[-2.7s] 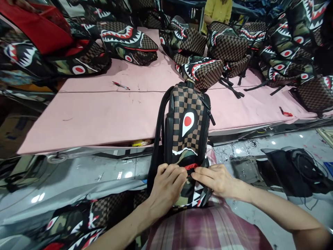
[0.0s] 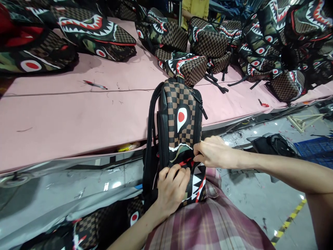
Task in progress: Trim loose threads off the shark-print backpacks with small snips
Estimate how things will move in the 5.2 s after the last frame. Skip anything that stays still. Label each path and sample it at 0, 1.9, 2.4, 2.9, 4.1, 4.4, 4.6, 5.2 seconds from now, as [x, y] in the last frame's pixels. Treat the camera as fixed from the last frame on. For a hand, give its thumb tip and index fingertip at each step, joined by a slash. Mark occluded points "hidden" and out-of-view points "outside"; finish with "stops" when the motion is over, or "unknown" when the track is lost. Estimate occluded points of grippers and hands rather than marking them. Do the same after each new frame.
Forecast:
shark-print checkered and camouflage backpack: [181, 142] [176, 143] [189, 136] [188, 133] [194, 128] [195, 127] [192, 129] [188, 131]
small black thread snips: hidden hidden hidden [192, 132] hidden hidden [190, 134] [180, 134]
right hand: [196, 157]/[199, 156] [213, 133]/[208, 121] [218, 155]/[205, 149] [196, 133]/[195, 125] unknown

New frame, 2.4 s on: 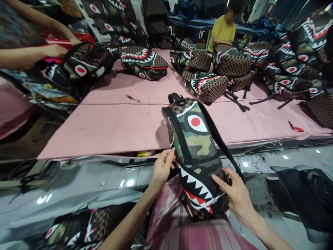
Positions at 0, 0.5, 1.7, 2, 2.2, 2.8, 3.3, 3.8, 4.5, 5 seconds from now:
shark-print checkered and camouflage backpack: [198, 158] [197, 158] [203, 153] [205, 152] [201, 154] [197, 156] [197, 156] [199, 158] [203, 159] [201, 156]
small black thread snips: hidden [200, 157] hidden hidden [199, 159] [189, 158] [186, 159] [210, 172] [223, 179] [224, 188]
left hand: [171, 153]/[174, 153] [180, 159]/[182, 157] unknown
right hand: [227, 187]/[213, 178] [205, 160]/[205, 150] unknown

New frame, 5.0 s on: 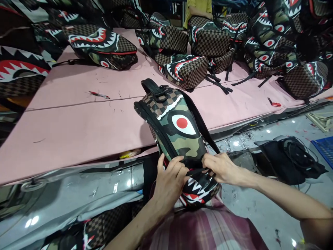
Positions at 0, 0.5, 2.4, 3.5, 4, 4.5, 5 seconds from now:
shark-print checkered and camouflage backpack: [182, 146] [177, 141] [170, 104] [150, 118] [171, 124] [136, 133] [162, 120]
small black thread snips: [208, 172] hidden [247, 155] [221, 83] outside [209, 119] [216, 136]
left hand: [187, 172]/[188, 174] [188, 182]/[193, 184] [209, 185]/[209, 172] [180, 151]/[186, 144] [157, 158]/[155, 164] unknown
right hand: [210, 168]/[206, 169] [210, 178]/[210, 181] [230, 148]/[218, 144] [204, 86]/[199, 86] outside [206, 90]/[202, 86] [213, 105]/[211, 96]

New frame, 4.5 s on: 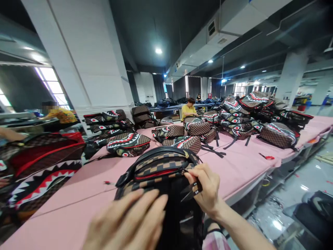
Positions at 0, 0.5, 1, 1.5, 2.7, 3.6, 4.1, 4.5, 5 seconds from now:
shark-print checkered and camouflage backpack: [164, 205] [172, 196] [168, 204] [157, 216] [161, 218] [168, 205] [165, 206] [167, 207] [166, 204]
small black thread snips: [193, 191] [198, 200] [199, 172] [194, 165] [156, 156] [209, 172] [193, 160] [194, 160] [195, 163]
left hand: [152, 200]/[159, 187] [176, 187]/[172, 174] [182, 187]/[182, 174] [173, 189]/[172, 176] [180, 220]/[168, 216] [180, 165]/[166, 174] [162, 157]/[167, 150] [148, 186]/[149, 196] [145, 190]/[136, 192]
right hand: [189, 177]/[187, 177] [194, 183]/[191, 180] [205, 171]/[200, 172] [189, 162]/[186, 159] [151, 161]/[162, 164] [198, 177]/[201, 185] [181, 169]/[178, 160] [183, 169]/[180, 161] [183, 169]/[184, 171]

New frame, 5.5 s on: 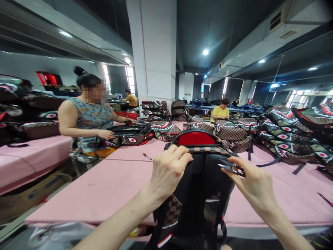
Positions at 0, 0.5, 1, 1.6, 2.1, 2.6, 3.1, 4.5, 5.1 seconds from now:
shark-print checkered and camouflage backpack: [194, 192] [192, 194] [192, 198] [196, 205] outside [193, 212] [191, 212] [192, 216] [189, 215]
small black thread snips: [233, 169] [200, 160] [199, 159] [258, 196] [320, 218] [214, 171] [207, 199] [210, 205] [209, 208]
left hand: [190, 157]/[189, 160] [186, 153]/[187, 157] [185, 152]/[185, 158] [180, 191]/[187, 199] unknown
right hand: [228, 167]/[229, 158] [204, 161]/[203, 158] [205, 160]/[203, 159] [250, 187]/[242, 188] [277, 215]/[256, 196] [207, 173]/[205, 176] [202, 202]/[203, 206] [205, 202]/[205, 205] [204, 205]/[204, 208]

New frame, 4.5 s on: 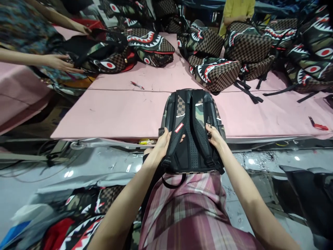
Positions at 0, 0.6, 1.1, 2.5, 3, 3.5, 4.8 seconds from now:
shark-print checkered and camouflage backpack: [191, 133] [189, 133] [194, 123] [197, 113] [202, 112] stops
small black thread snips: [209, 126] [208, 129] [223, 91] [207, 88] [208, 87] [208, 87] [213, 87]
left hand: [166, 127]/[180, 131] [168, 127]/[180, 131] [176, 82]/[177, 83] [199, 86]/[195, 91] unknown
right hand: [204, 124]/[204, 127] [203, 126]/[203, 128] [217, 91]/[216, 92] [207, 88]/[209, 88] [209, 87]/[210, 88] [209, 87]/[209, 87] [212, 87]/[211, 87]

